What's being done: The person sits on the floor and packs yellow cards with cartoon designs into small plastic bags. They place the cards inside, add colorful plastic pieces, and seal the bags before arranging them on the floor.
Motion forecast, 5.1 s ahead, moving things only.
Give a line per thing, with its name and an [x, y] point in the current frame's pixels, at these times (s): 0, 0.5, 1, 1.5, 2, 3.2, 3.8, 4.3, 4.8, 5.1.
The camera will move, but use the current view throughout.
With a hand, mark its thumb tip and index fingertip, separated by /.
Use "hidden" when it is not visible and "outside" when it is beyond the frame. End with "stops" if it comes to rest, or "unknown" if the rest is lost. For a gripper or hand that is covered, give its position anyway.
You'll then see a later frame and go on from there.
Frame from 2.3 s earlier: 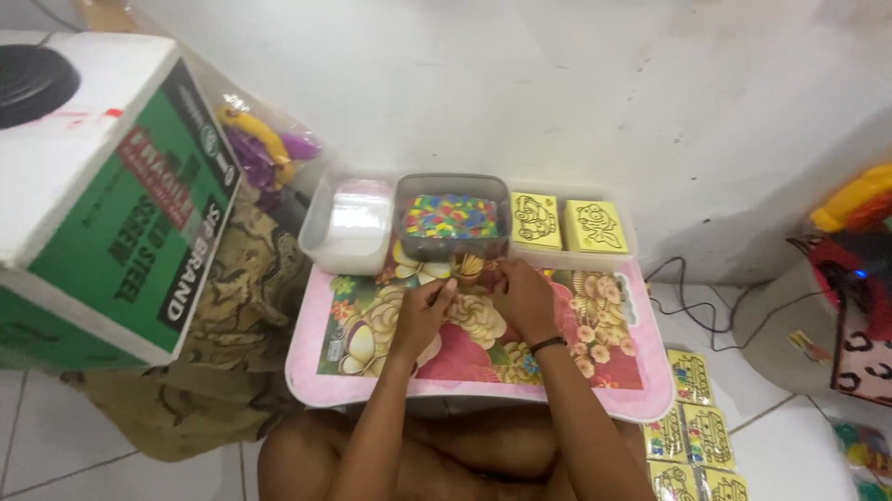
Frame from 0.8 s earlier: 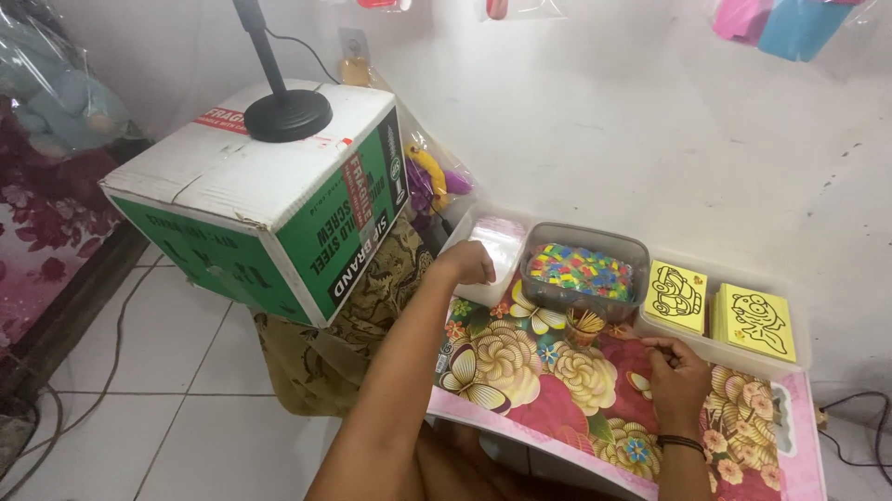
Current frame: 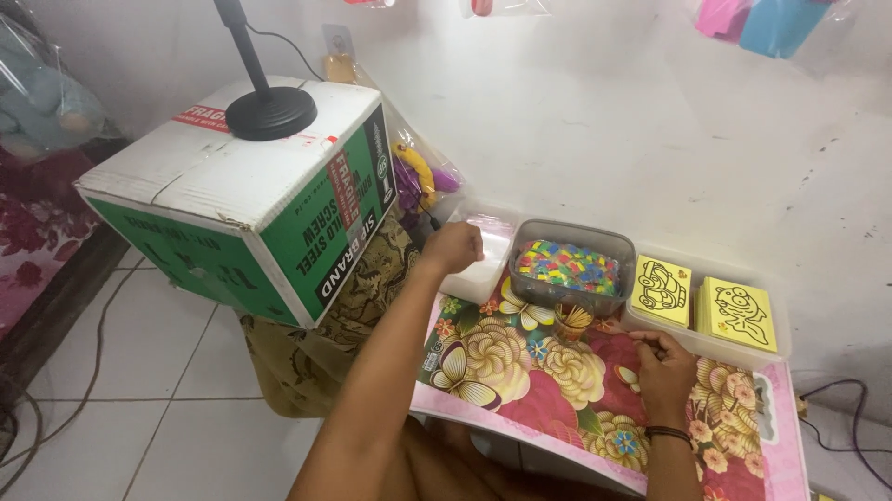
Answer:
clear plastic bag: [482, 255] [577, 284] [611, 361] [592, 355] [585, 362] [589, 358] [592, 353] [595, 354] [635, 350] [633, 351]
left hand: [475, 255]/[476, 258] [564, 263]/[567, 265] [566, 303]/[568, 286] [547, 318]/[545, 318] [566, 350]/[565, 357] [551, 336]/[556, 349] [559, 348]/[565, 353] [568, 366]/[575, 358] [555, 337]/[572, 346] [570, 381]/[581, 353]
right hand: [640, 345]/[634, 335] [646, 346]/[633, 336] [692, 362]/[679, 355] [632, 346]/[620, 353] [623, 350]/[619, 349] [632, 352]/[634, 361] [626, 351]/[623, 333] [619, 363]/[618, 365] [631, 360]/[638, 365] [627, 362]/[647, 326]

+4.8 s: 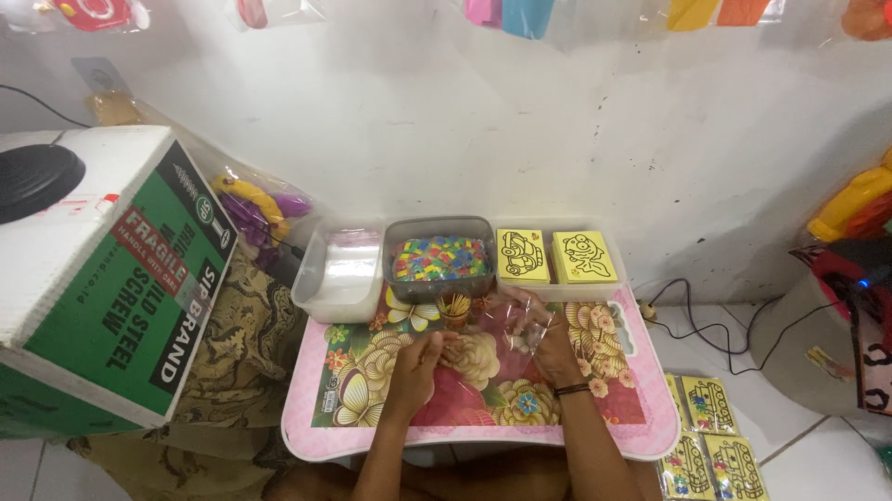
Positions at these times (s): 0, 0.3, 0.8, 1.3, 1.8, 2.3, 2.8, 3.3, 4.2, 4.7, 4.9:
clear plastic bag: [507, 324] [507, 324] [481, 327] [478, 333] [468, 341] [471, 348] [476, 337] [467, 327] [449, 316] stops
left hand: [439, 336]/[459, 337] [465, 371]/[468, 341] [442, 347]/[442, 323] [445, 354]/[438, 324] [446, 346]/[449, 364] [445, 351]/[446, 378] [442, 344]/[451, 364] [430, 338]/[445, 345] [424, 333]/[443, 338] stops
right hand: [510, 332]/[517, 334] [508, 334]/[514, 296] [552, 309]/[525, 317] [513, 324]/[502, 328] [503, 318]/[499, 334] [509, 316]/[505, 344] [540, 303]/[509, 310] [576, 275]/[574, 275] [584, 269]/[592, 269] [588, 271]/[587, 271] [595, 246]/[588, 243]

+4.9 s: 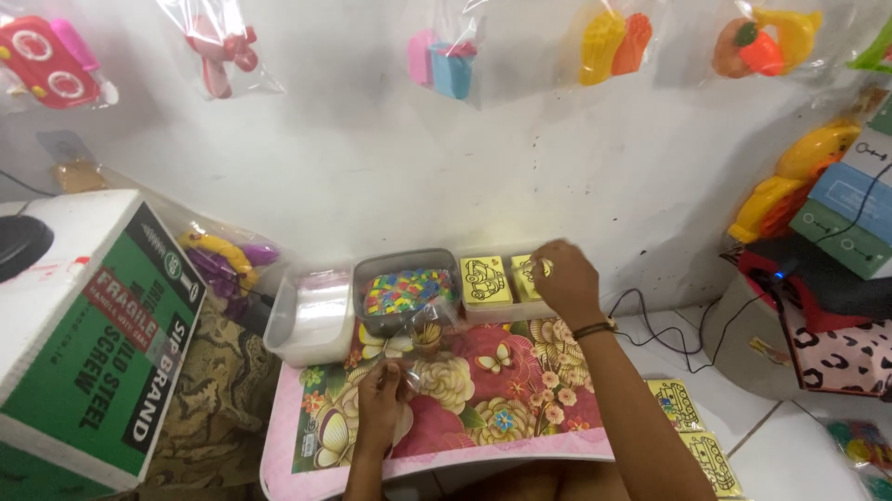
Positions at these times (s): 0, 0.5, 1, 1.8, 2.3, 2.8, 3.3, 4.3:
clear plastic bag: [420, 344] [423, 352] [432, 356] [438, 361] [436, 361] stops
yellow card with fish drawing: [532, 273] [470, 345] [488, 323] [498, 324] [495, 327] [492, 331] [491, 332] [469, 346]
left hand: [393, 365]/[411, 368] [394, 367]/[412, 368] [401, 364]/[417, 370] [406, 364]/[419, 372] [406, 364]/[417, 369] [409, 365]/[419, 369] [406, 364]/[416, 374] [412, 366]/[421, 372]
right hand: [541, 265]/[535, 262] [498, 342]/[492, 330] [503, 340]/[509, 325] [514, 338]/[519, 324] [514, 338]/[519, 321] [513, 335]/[516, 318] [514, 335]/[517, 318] [473, 349]/[486, 328]

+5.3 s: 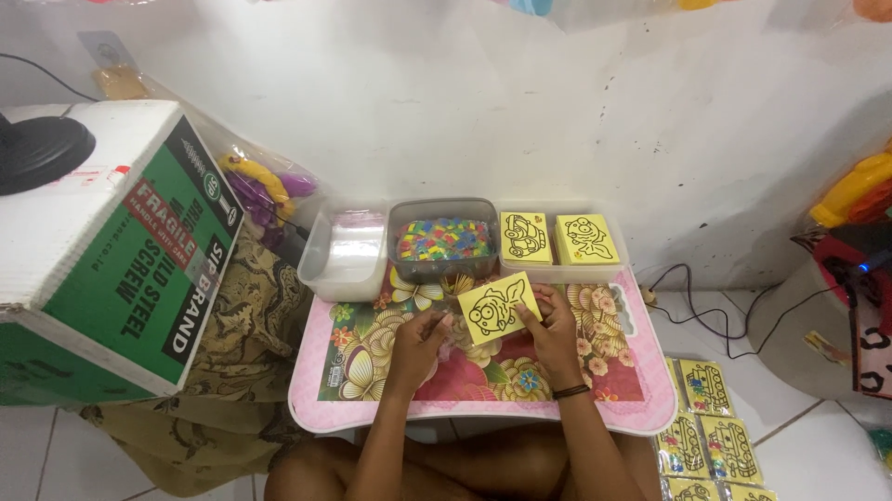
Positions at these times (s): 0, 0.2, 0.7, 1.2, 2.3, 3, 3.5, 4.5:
yellow card with fish drawing: [499, 308] [493, 310] [485, 314] [481, 319] [468, 327] [467, 330] [465, 333] [458, 338]
left hand: [449, 320]/[454, 323] [450, 321]/[456, 328] [447, 317]/[455, 327] [447, 319]/[453, 325] [448, 319]/[448, 328] [451, 322]/[447, 332] [453, 325]/[447, 335] [454, 329]/[452, 346]
right hand: [520, 303]/[528, 286] [522, 306]/[530, 289] [518, 306]/[521, 293] [520, 303]/[515, 300] [516, 312]/[506, 327] [515, 308]/[504, 326] [515, 311]/[507, 327] [509, 318]/[498, 327]

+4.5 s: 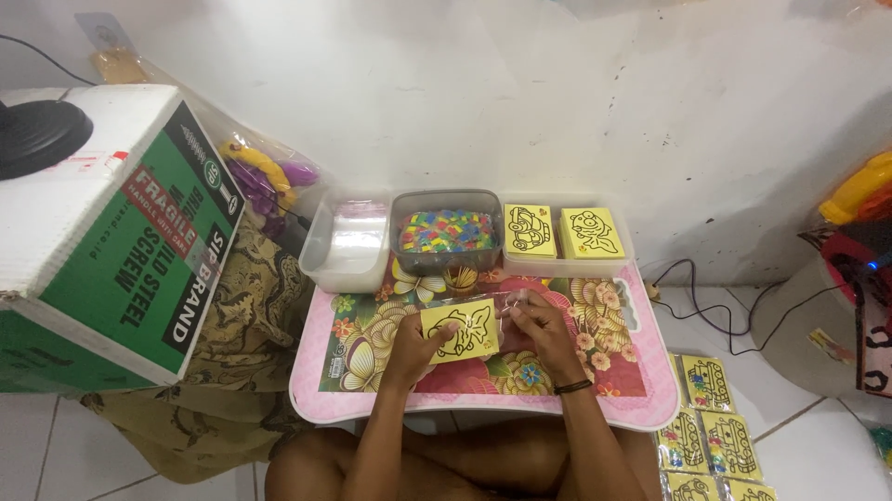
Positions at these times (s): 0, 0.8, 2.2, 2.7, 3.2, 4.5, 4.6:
clear plastic bag: [472, 328] [476, 321] [472, 322] [463, 346] stops
left hand: [456, 322]/[453, 338] [432, 305]/[440, 332] [446, 315]/[449, 328] [442, 324]/[443, 331] stops
right hand: [511, 312]/[500, 321] [522, 301]/[501, 316] [542, 291]/[524, 307] [505, 286]/[480, 271] [466, 293]/[448, 283] [474, 281]/[466, 282] [473, 272]/[467, 270]

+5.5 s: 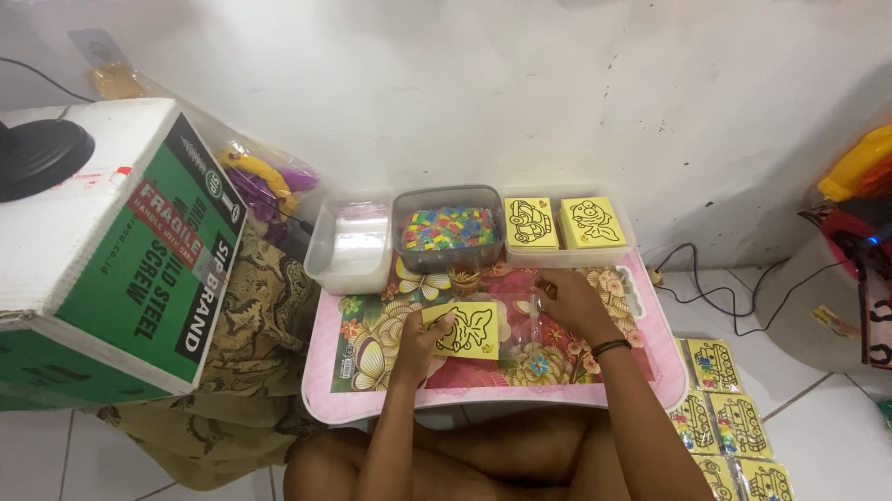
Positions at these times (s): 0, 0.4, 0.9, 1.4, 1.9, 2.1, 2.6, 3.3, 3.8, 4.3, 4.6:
thin wooden stick: [535, 291] [535, 293] [534, 297] [537, 298] [542, 295] [544, 294] [548, 287] [555, 284] [552, 286] [559, 284] [546, 290]
right hand: [538, 296]/[538, 291] [548, 308]/[537, 296] [546, 307]/[536, 296] [540, 302]/[537, 296] [537, 300]/[544, 297] [537, 301]/[545, 297] [545, 296]/[539, 283] [547, 283]/[546, 282] [544, 284]/[550, 291] [553, 276]/[556, 287] [544, 285]/[549, 293]

